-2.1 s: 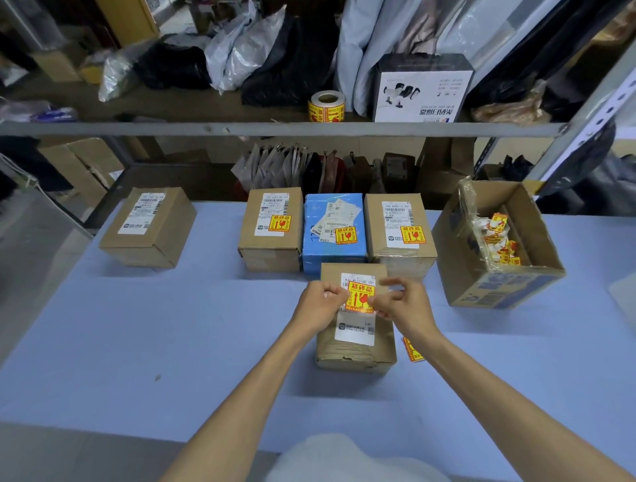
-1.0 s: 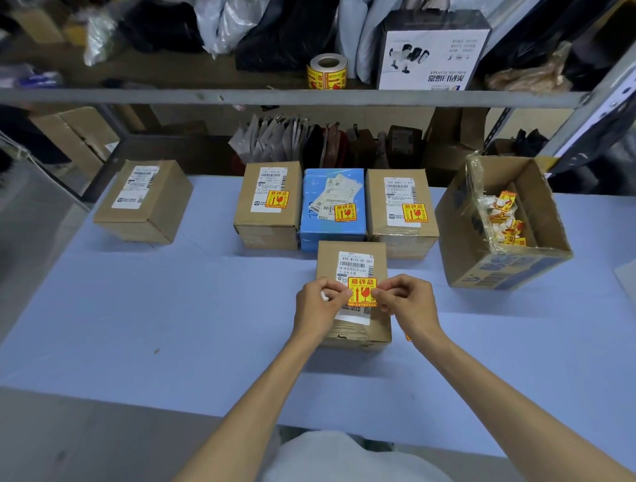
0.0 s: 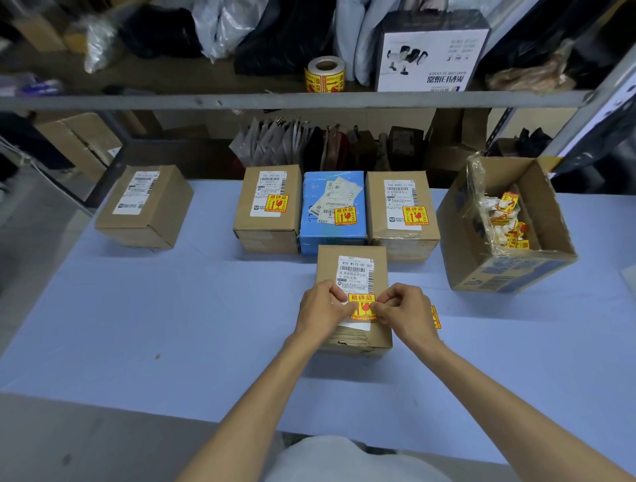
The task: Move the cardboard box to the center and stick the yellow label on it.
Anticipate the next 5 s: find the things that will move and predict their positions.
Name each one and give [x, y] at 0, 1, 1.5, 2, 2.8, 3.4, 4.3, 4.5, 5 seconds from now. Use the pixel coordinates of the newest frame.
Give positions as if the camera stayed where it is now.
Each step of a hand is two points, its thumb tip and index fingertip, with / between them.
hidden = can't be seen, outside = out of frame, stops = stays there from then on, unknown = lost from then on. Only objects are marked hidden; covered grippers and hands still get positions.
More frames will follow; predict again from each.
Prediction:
white label backing paper: hidden hidden hidden hidden [351, 255] [371, 236] [412, 229] [445, 229] [543, 195]
left hand: [357, 302]/[344, 299] [353, 307]/[354, 300] [353, 315]/[352, 297] [356, 317]/[355, 298] [356, 247]/[372, 260] [370, 235]/[371, 237] [412, 230]/[412, 230] [443, 225]/[444, 226] [519, 211]/[512, 187]
right hand: [373, 305]/[379, 305] [366, 295]/[390, 303] [368, 295]/[387, 299] [363, 321]/[385, 301] [353, 255]/[349, 242] [368, 238]/[369, 232] [413, 234]/[417, 240] [452, 226]/[447, 224] [556, 199]/[548, 187]

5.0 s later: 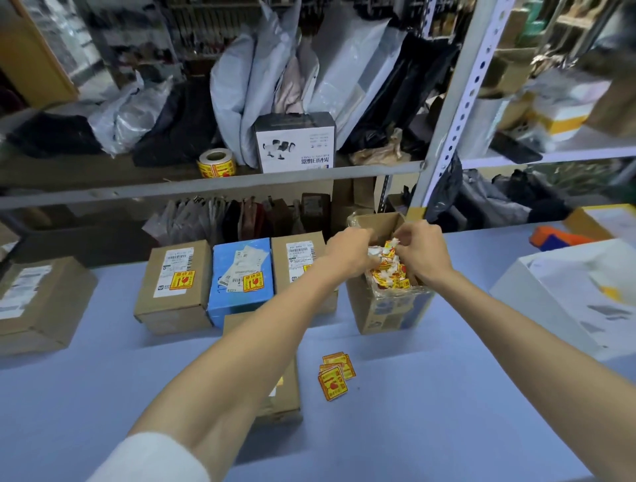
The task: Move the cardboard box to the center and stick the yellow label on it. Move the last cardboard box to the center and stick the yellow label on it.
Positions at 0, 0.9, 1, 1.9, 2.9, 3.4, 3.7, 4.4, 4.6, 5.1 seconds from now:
cardboard box with shipping label: [276, 383] [262, 364] [255, 369] [80, 376] [116, 287] [110, 283] stops
cardboard box with shipping label: [38, 304] [38, 304] [38, 304] [38, 304] [38, 304] [38, 304] [35, 304] [7, 322] outside [64, 422]
left hand: [378, 258]/[372, 239] [238, 369]/[221, 356] [230, 376]/[214, 362] [30, 407]/[25, 384] [71, 312]/[65, 298] [54, 297]/[54, 285] outside outside outside outside/[2, 431]
right hand: [402, 245]/[396, 236] [272, 371]/[284, 339] [262, 376]/[279, 338] [50, 398]/[68, 363] [101, 304]/[115, 286] [93, 293]/[104, 282] [12, 310]/[27, 291] outside/[14, 325] outside [41, 481]/[80, 419]

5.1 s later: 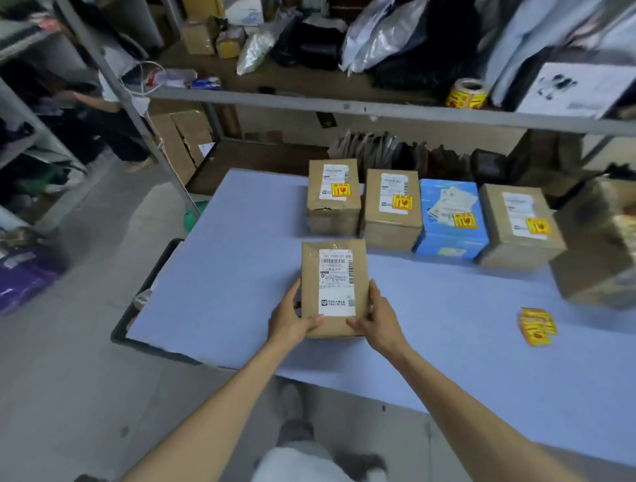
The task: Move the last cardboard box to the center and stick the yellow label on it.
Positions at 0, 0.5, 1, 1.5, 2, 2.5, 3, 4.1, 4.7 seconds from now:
cardboard box with shipping label: [335, 287] [451, 295] [467, 295] [476, 303] [481, 305] [476, 309] stops
yellow fragile label: hidden hidden hidden hidden hidden [541, 336] [541, 284] [509, 280] [512, 283]
left hand: [326, 322]/[303, 278] [440, 319]/[422, 272] [472, 317]/[439, 268] [480, 326]/[453, 279] [482, 322]/[454, 278] [477, 323]/[449, 279] [501, 287]/[482, 278] [497, 264]/[496, 261] [491, 277]/[493, 278]
right hand: [349, 321]/[363, 288] [473, 332]/[492, 304] [490, 321]/[502, 293] [502, 333]/[510, 302] [507, 325]/[515, 300] [538, 364]/[535, 350] [558, 285]/[546, 277] [509, 281]/[516, 262] [518, 277]/[515, 262]

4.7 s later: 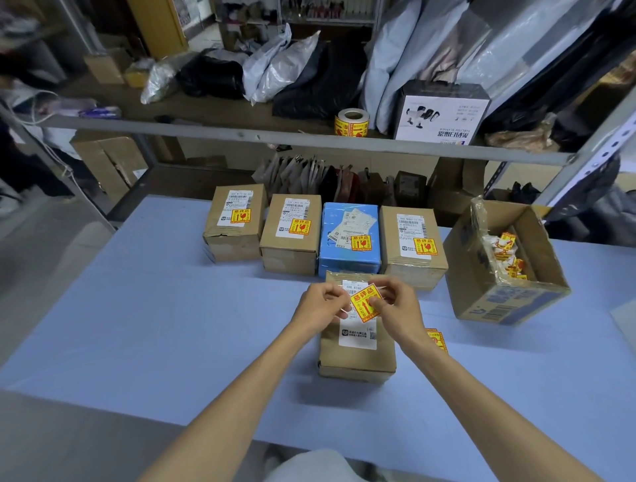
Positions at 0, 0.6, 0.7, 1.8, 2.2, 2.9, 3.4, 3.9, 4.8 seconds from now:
yellow fragile label: [367, 302] [364, 294] [362, 293] [366, 288] [365, 290] [361, 294] [365, 304] [370, 313] [371, 299]
white label backing paper: hidden hidden hidden hidden [357, 294] [340, 296] hidden hidden hidden
left hand: [348, 296]/[350, 298] [348, 290]/[354, 296] [349, 289]/[355, 296] [358, 290]/[361, 290] [349, 286]/[354, 292] [331, 285]/[332, 289] [326, 279]/[339, 290] [353, 288]/[353, 297] [362, 294]/[360, 295]
right hand: [372, 295]/[371, 281] [363, 289]/[363, 280] [363, 289]/[361, 283] [364, 290]/[363, 282] [369, 292]/[364, 281] [370, 297]/[368, 294] [379, 299]/[377, 297] [380, 299]/[369, 297] [386, 296]/[384, 303]

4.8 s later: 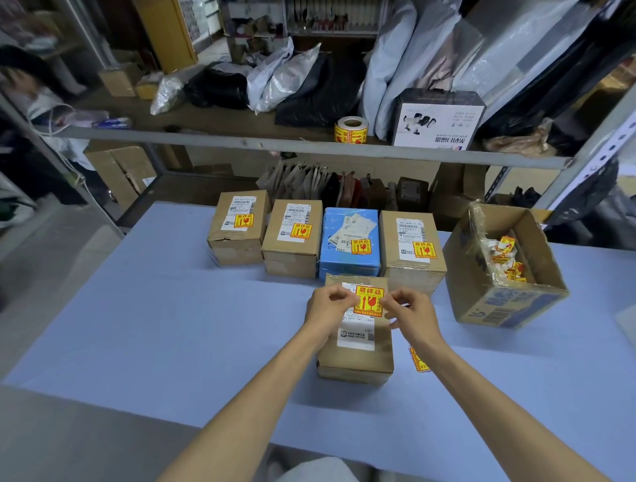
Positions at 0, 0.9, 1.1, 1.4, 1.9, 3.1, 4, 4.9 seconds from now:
yellow fragile label: [369, 300] [373, 325] stops
left hand: [360, 295]/[358, 296] [362, 322]/[346, 315] [364, 324]/[347, 316] [364, 325]/[347, 316] [362, 323]/[342, 313] [365, 337]/[357, 321] [353, 280]/[350, 277] [364, 272]/[362, 266]
right hand: [383, 297]/[381, 305] [386, 321]/[396, 315] [386, 322]/[395, 317] [384, 323]/[392, 319] [383, 324]/[400, 322] [380, 325]/[379, 312] [352, 286]/[356, 275] [364, 270]/[367, 261]

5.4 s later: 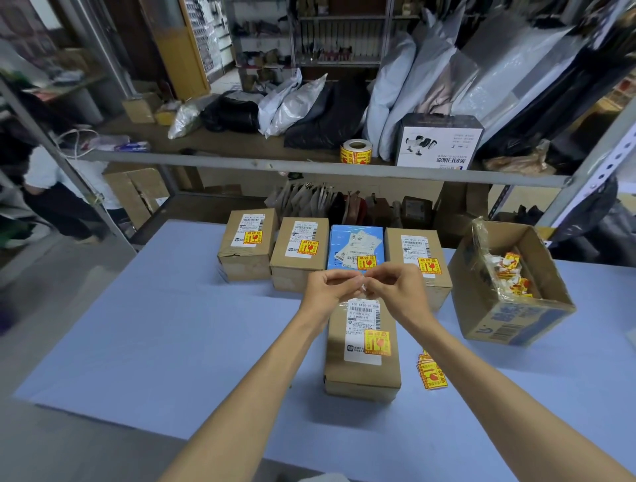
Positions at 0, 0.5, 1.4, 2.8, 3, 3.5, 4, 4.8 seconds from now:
cardboard box with shipping label: [363, 348] [363, 348] [363, 348] [360, 343] [310, 341] [187, 306] [168, 250] [197, 241]
white label backing paper: [363, 285] [363, 278] [463, 277] hidden hidden hidden hidden hidden
left hand: [362, 280]/[362, 274] [361, 275]/[362, 278] [456, 279]/[455, 271] [339, 341]/[329, 316] [289, 342]/[282, 312] [166, 315]/[159, 295] [150, 256]/[143, 243] [176, 241]/[174, 230]
right hand: [363, 278]/[362, 278] [367, 274]/[363, 273] [467, 276]/[464, 267] [374, 341]/[388, 316] [321, 354]/[327, 323] [184, 319]/[197, 289] [162, 259]/[172, 238] [187, 246]/[200, 235]

